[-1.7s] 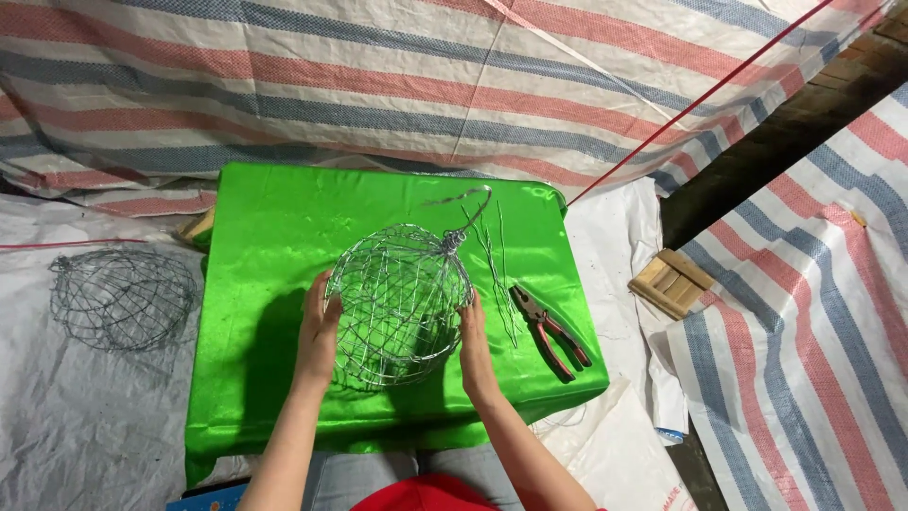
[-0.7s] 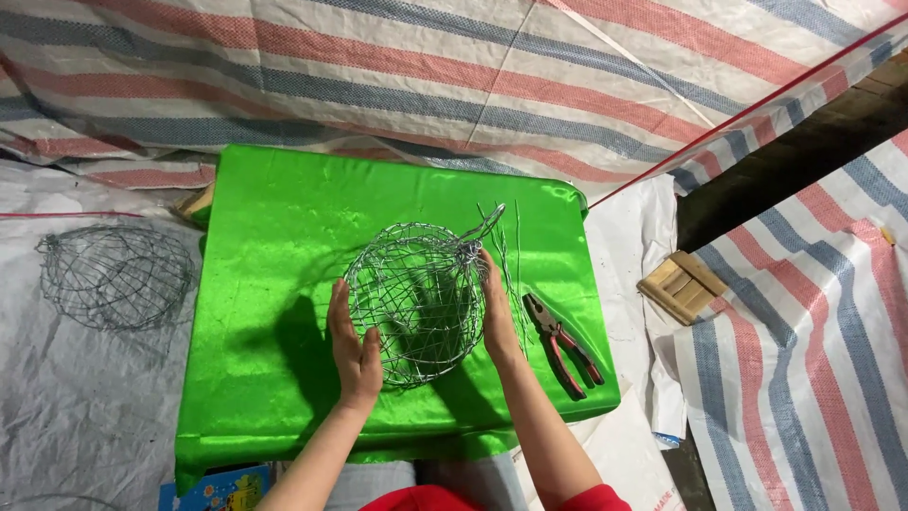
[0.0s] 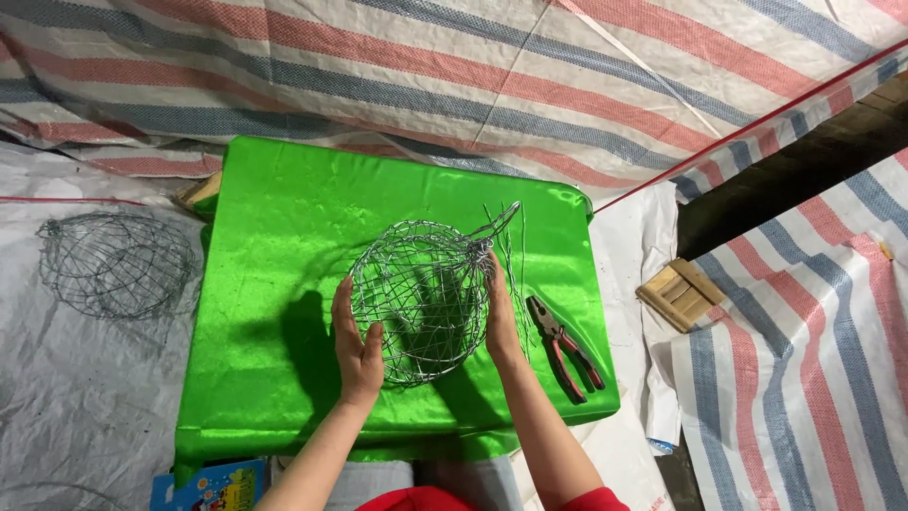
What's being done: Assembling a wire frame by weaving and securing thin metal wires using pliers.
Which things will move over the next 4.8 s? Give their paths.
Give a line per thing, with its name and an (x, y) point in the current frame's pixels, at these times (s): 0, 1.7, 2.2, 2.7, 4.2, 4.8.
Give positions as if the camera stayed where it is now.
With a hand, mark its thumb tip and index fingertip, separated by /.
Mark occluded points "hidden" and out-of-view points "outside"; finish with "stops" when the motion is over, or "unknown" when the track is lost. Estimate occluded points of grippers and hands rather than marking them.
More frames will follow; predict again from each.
round silver wire frame with hook: (418, 301) (415, 293) (416, 300) (427, 294) (443, 361) (425, 353)
left hand: (377, 323)/(346, 282) (297, 470)/(324, 347) unknown
right hand: (500, 283)/(494, 254) (490, 297)/(495, 260) (433, 319)/(479, 274) (459, 313)/(506, 269) (494, 300)/(475, 274) (493, 291)/(481, 257)

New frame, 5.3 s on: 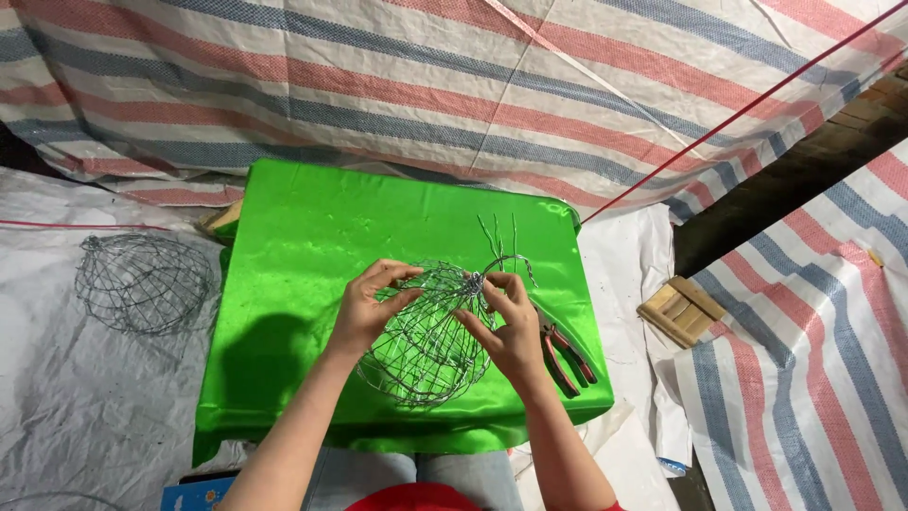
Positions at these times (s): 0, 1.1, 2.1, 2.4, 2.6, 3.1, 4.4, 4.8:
left hand: (423, 295)/(421, 272) (422, 316)/(432, 308) (419, 321)/(434, 316) (427, 323)/(428, 310) (432, 326)/(430, 310) (425, 320)/(439, 304) (437, 326)/(424, 308) (432, 326)/(415, 310)
right hand: (459, 313)/(472, 284) (443, 323)/(454, 270) (443, 328)/(454, 277) (448, 328)/(455, 279) (448, 328)/(455, 279) (448, 328)/(454, 279) (443, 331)/(457, 279) (453, 329)/(466, 284)

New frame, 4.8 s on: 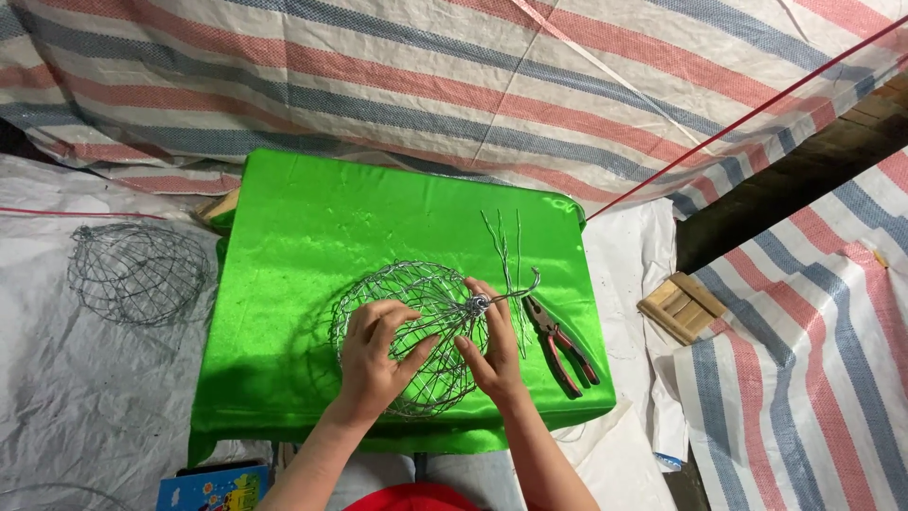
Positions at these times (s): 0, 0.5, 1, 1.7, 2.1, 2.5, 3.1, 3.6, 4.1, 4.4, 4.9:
left hand: (434, 333)/(417, 316) (443, 328)/(437, 301) (441, 332)/(445, 302) (432, 333)/(438, 323) (423, 334)/(420, 323) (427, 325)/(435, 327) (434, 323)/(431, 328) (433, 321)/(425, 321) (425, 335)/(422, 316) (424, 333)/(443, 323) (435, 328)/(432, 315)

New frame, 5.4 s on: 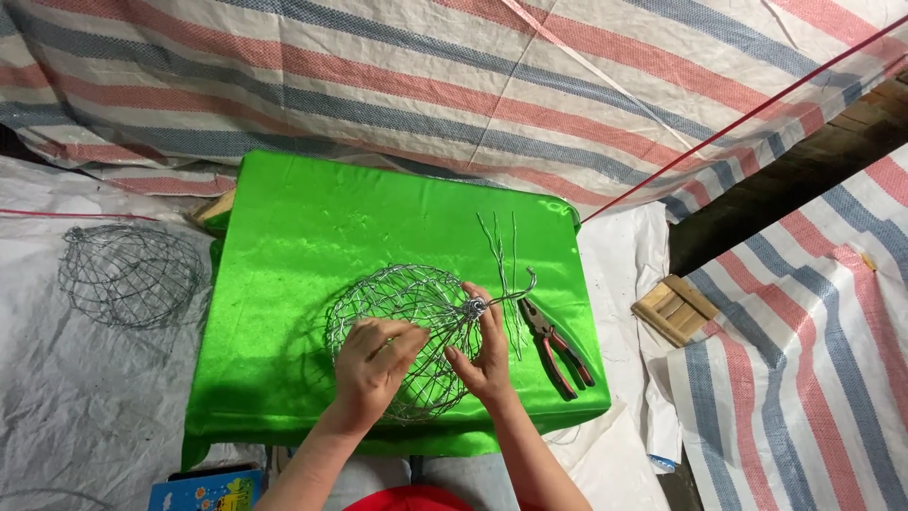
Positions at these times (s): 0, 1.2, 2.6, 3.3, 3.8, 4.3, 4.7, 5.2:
round silver wire frame with hook: (403, 341) (402, 341) (402, 337) (401, 336) (403, 337) (405, 349) (437, 371) (417, 334)
left hand: (422, 341)/(425, 331) (420, 348)/(422, 336) (414, 339)/(432, 321) (424, 328)/(422, 318) (419, 330)/(415, 320) (422, 306)/(442, 272) (454, 311)/(460, 268) (450, 281)/(444, 270)
right hand: (447, 343)/(470, 291) (447, 343)/(470, 291) (445, 343)/(473, 290) (444, 341)/(472, 289) (421, 367)/(482, 310) (425, 368)/(481, 305) (481, 376)/(476, 288) (491, 313)/(484, 297)

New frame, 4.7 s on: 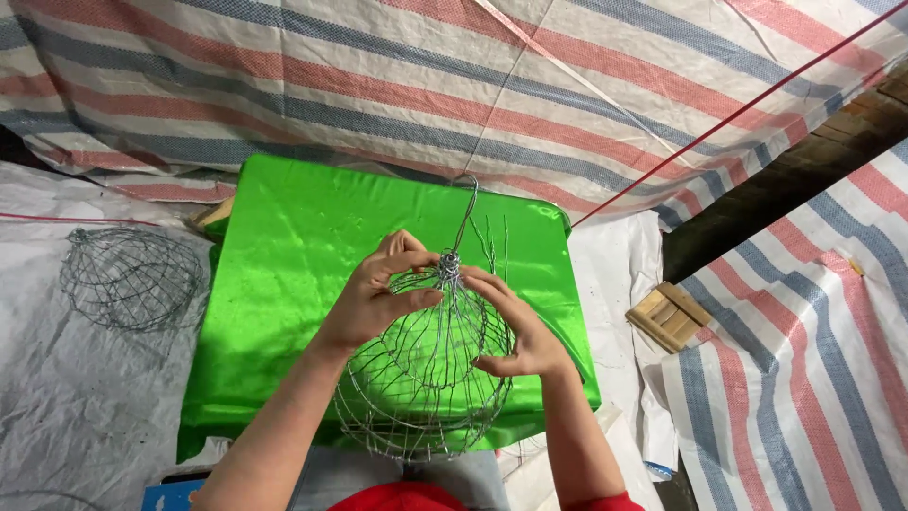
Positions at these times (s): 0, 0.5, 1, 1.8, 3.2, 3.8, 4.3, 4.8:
round silver wire frame with hook: (424, 358) (405, 324) (415, 320) (417, 315) (416, 316) stops
left hand: (440, 299)/(446, 259) (438, 273)/(432, 263) (468, 248)/(480, 251) (488, 322)/(480, 261) (464, 300)/(476, 255) (461, 300)/(475, 257) (461, 298)/(475, 261) (404, 306)/(390, 251)
right hand: (468, 364)/(462, 279) (477, 305)/(471, 290) (465, 299)/(460, 301) (479, 303)/(489, 324) (470, 303)/(471, 301) (473, 296)/(474, 292) (476, 318)/(478, 307) (481, 330)/(494, 302)

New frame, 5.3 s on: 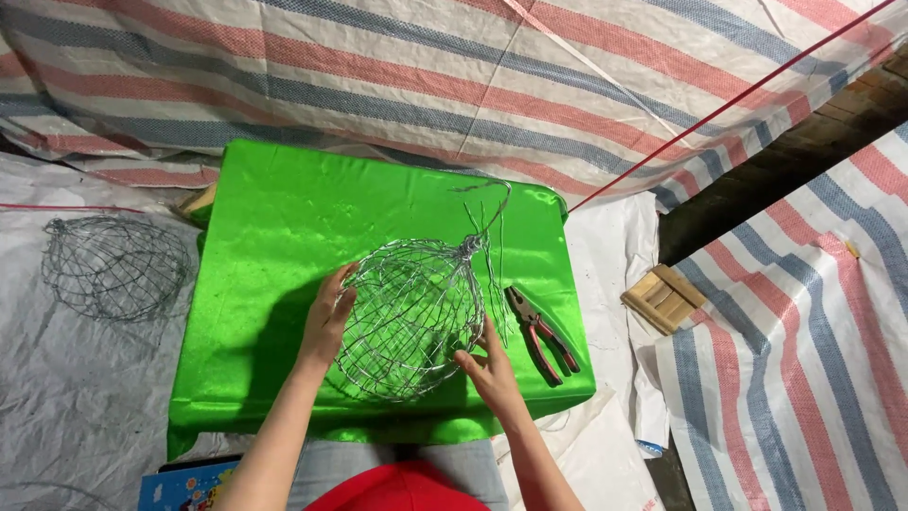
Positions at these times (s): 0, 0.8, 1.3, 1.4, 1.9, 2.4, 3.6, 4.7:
round silver wire frame with hook: (406, 319) (413, 262) (412, 264) (411, 261) (406, 257) (408, 259) (395, 243) (412, 272)
left hand: (353, 288)/(356, 266) (364, 275)/(344, 248) (371, 268)/(350, 246) (371, 269)/(350, 247) (363, 262)/(350, 246) (365, 264)/(350, 248) (354, 228)/(361, 205) (371, 264)/(351, 232)
right hand: (456, 351)/(489, 312) (471, 268)/(481, 235) (473, 258)/(483, 217) (456, 258)/(471, 211) (431, 253)/(459, 208) (473, 246)/(493, 204) (437, 229)/(437, 195) (508, 329)/(521, 316)

